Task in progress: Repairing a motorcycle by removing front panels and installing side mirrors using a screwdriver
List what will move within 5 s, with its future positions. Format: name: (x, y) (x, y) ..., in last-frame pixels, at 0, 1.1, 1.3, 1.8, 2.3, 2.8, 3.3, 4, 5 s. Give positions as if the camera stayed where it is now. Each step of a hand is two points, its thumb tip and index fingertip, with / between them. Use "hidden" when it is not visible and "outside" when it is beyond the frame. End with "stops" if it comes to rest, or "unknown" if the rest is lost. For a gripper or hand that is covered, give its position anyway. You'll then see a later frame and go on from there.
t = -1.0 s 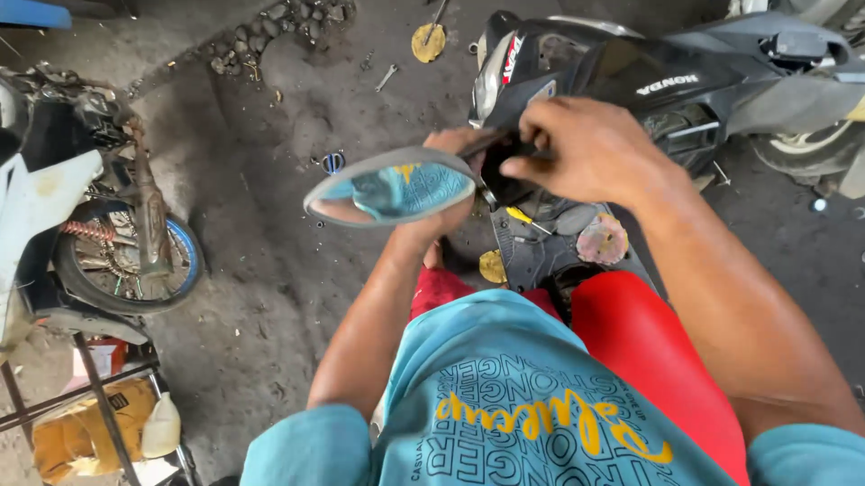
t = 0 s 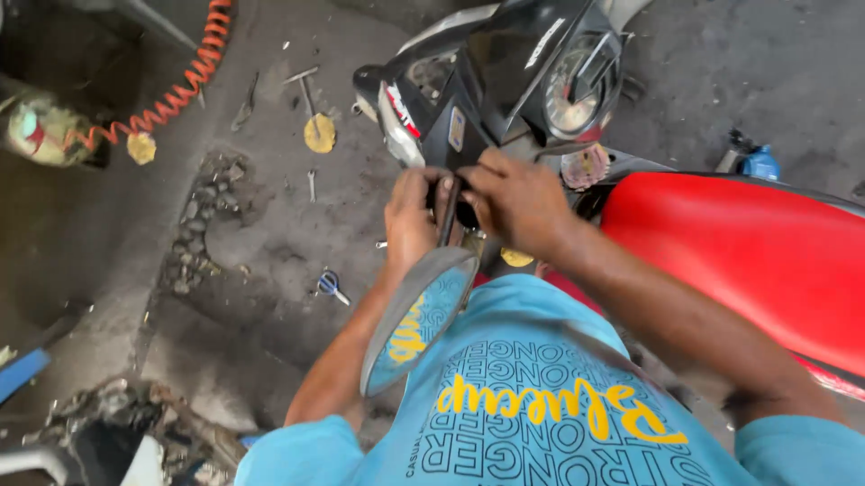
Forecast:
grey oval side mirror: (419, 317) (405, 316) (399, 315) (387, 326) (386, 318) (425, 314) (464, 305) (465, 306) (425, 321)
black Honda scooter handlebar with speedometer: (547, 74) (555, 75) (558, 69) (546, 73) (550, 62) (535, 64) (514, 64) (519, 64) (543, 66)
left hand: (445, 178)/(449, 177) (479, 174)/(449, 206) (478, 217)/(449, 211) (463, 210)/(443, 206) (441, 182)/(439, 175) (446, 171)/(449, 169) (421, 155)/(439, 143) (446, 176)/(450, 166) (475, 187)/(455, 169)
right hand: (468, 195)/(466, 182) (632, 208)/(628, 187) (679, 209)/(676, 191) (656, 186)/(653, 166) (482, 192)/(466, 160) (467, 194)/(454, 175) (461, 210)/(461, 153) (474, 195)/(478, 162) (480, 199)/(478, 166)

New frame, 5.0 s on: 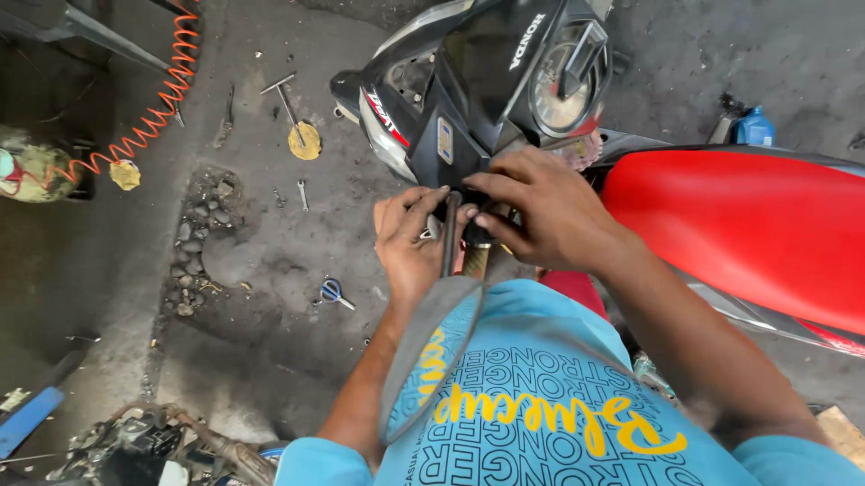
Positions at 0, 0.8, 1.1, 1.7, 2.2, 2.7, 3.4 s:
grey oval side mirror: (432, 351) (450, 358) (432, 353) (422, 357) (418, 360) (383, 350) (365, 358)
black Honda scooter handlebar with speedometer: (527, 74) (525, 75) (522, 73) (524, 67) (534, 70) (527, 74) (508, 82)
left hand: (469, 205)/(447, 189) (432, 205)/(428, 170) (444, 213)/(437, 202) (436, 195)/(446, 182) (468, 200)/(460, 187) (460, 188)/(433, 214) (474, 256)/(427, 261)
right hand: (476, 218)/(470, 184) (468, 224)/(479, 198) (455, 208)/(443, 187) (449, 210)/(463, 199) (614, 204)/(617, 155) (649, 203)/(640, 158) (647, 209)/(634, 184)

